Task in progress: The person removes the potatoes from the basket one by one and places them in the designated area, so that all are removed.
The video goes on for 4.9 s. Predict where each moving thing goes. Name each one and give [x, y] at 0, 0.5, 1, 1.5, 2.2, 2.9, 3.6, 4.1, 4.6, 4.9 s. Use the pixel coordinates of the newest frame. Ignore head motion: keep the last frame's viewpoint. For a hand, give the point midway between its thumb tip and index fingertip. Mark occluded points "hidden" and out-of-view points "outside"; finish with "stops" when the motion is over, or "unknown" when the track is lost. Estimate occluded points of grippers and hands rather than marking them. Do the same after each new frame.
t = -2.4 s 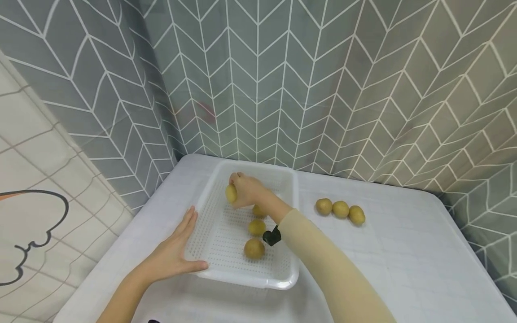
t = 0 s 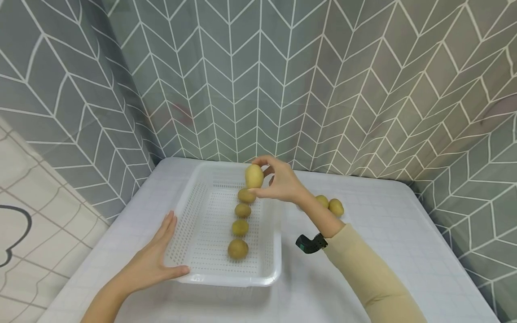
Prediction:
pale yellow oval potato: [254, 177] [278, 174] [300, 174] [317, 177] [339, 184] [358, 195] [361, 204] [353, 211] stops
right hand: [249, 178] [274, 176] [295, 176] [313, 179] [337, 185] [356, 196] [359, 206] [350, 213] stops

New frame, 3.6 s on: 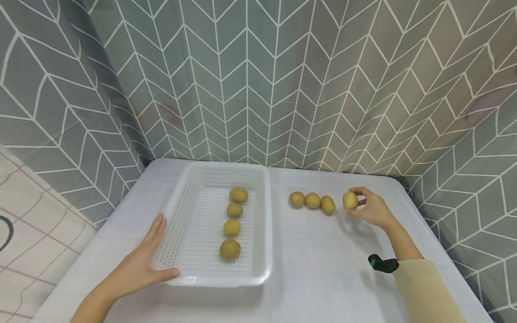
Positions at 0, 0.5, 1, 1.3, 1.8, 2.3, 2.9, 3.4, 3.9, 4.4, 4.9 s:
pale yellow oval potato: [350, 201] [343, 208] stops
right hand: [350, 202] [341, 210] [341, 209] [342, 206] [339, 196] [331, 190] [322, 188] [310, 187] [298, 188] [284, 191] [271, 191]

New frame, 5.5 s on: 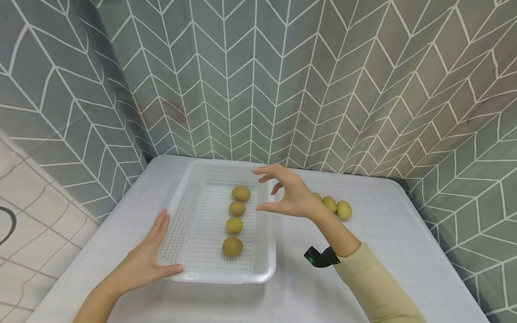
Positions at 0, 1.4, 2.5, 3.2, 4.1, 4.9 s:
round brownish potato: [233, 247] [233, 247] [233, 248] [215, 230] [224, 192] [238, 183]
right hand: [254, 192] [199, 210] [230, 253] [214, 235] [217, 196] [232, 186]

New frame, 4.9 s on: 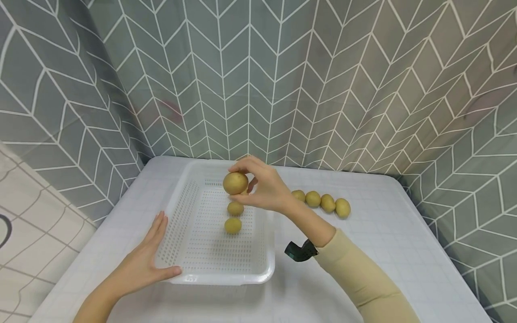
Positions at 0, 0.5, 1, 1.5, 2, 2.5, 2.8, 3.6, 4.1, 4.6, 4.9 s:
round brownish potato: [235, 183] [251, 179] [272, 175] [291, 175] [305, 176] [317, 183] [317, 189] [305, 207] [302, 212] stops
right hand: [229, 186] [245, 182] [267, 177] [285, 178] [301, 180] [312, 187] [313, 193] [301, 210] [299, 214] stops

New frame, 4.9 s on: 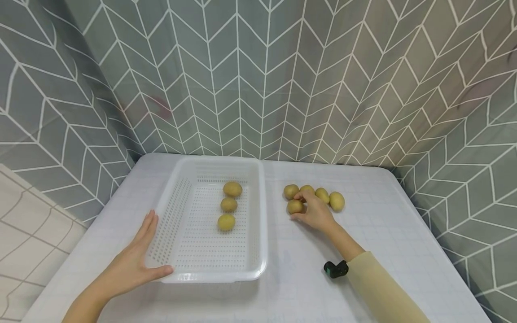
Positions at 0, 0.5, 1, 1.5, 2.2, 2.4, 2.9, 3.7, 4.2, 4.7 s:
right hand: [292, 209] [296, 202] [293, 199] [282, 198] [260, 198] [251, 198] [229, 201] [192, 197] [193, 204] [210, 220]

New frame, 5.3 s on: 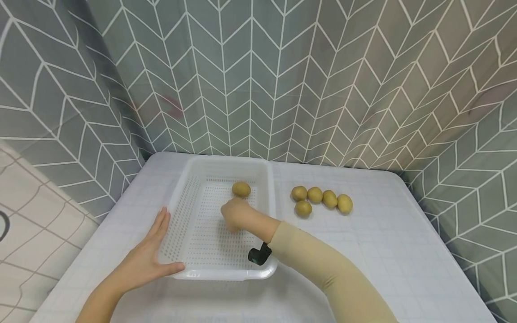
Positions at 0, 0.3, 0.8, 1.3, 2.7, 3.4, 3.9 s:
small yellow potato: [226, 218] [221, 216] [213, 213] [212, 189] [253, 176] [278, 176] [294, 176]
right hand: [230, 222] [229, 225] [212, 216] [206, 192] [246, 177] [272, 178] [289, 177]

